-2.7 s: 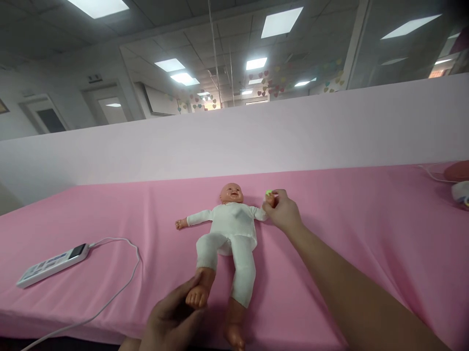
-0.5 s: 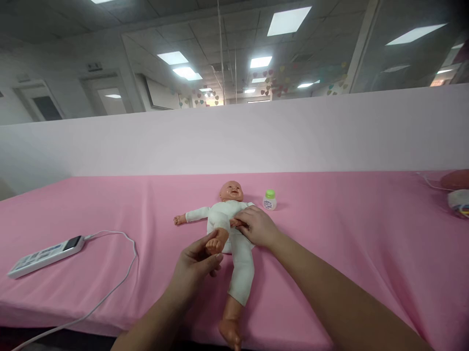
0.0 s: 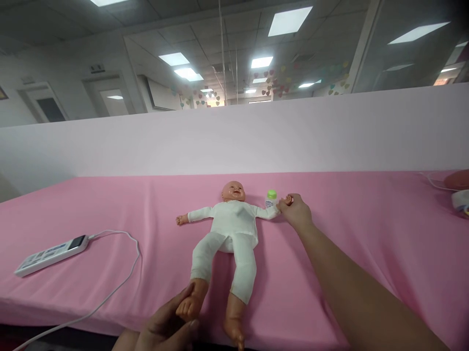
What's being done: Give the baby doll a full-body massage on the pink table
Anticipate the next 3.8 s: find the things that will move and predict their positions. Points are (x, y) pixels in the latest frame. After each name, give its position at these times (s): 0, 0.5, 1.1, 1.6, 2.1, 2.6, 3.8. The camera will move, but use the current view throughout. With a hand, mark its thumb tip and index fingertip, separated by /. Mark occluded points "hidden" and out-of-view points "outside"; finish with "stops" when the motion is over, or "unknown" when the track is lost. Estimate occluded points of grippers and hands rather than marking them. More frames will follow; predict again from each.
right hand: (280, 204)/(286, 199) (268, 202)/(271, 195) (240, 221)/(235, 219) (276, 202)/(279, 192) (269, 204)/(274, 192) (241, 225)/(238, 227) (276, 197)/(283, 191)

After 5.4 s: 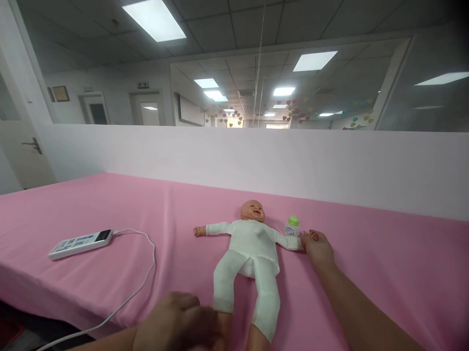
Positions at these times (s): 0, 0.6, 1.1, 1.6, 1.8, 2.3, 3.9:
left hand: (213, 345)/(213, 336) (206, 221)/(205, 218) (211, 231)/(207, 230) (213, 215)/(210, 217) (216, 214)/(214, 217) (218, 211)/(218, 215) (219, 213)/(217, 213)

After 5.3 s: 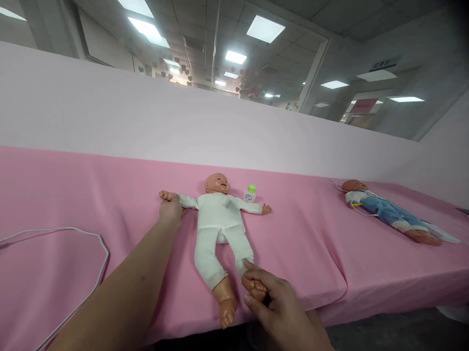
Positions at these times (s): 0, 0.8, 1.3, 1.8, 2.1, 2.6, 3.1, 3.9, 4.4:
right hand: (249, 297)/(244, 277) (232, 235)/(229, 224) (251, 271)/(246, 256) (253, 297)/(247, 275) (251, 265)/(247, 248) (231, 227)/(230, 214) (256, 278)/(251, 267) (245, 245)/(243, 233) (231, 235)/(230, 224)

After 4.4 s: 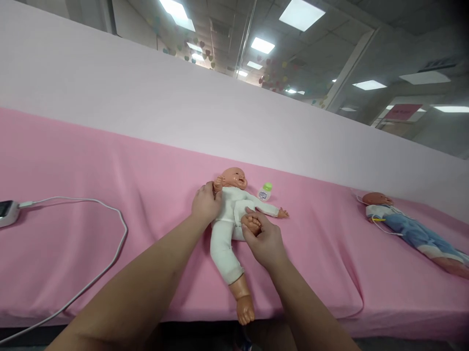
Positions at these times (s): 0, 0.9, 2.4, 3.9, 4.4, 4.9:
left hand: (218, 191)/(216, 189) (200, 181)/(199, 184) (192, 179)/(191, 181) (183, 186)/(176, 176) (196, 185)/(196, 180) (238, 210)/(226, 193)
right hand: (246, 229)/(246, 218) (268, 285)/(264, 271) (265, 283)/(261, 269) (265, 300)/(256, 274) (265, 306)/(256, 286) (256, 207)/(251, 209)

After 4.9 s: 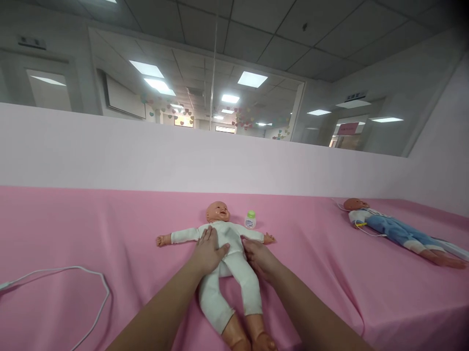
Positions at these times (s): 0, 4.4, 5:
left hand: (227, 245)/(214, 229) (211, 229)/(210, 234) (218, 269)/(205, 251)
right hand: (241, 239)/(238, 241) (243, 239)/(251, 247) (232, 279)/(222, 289)

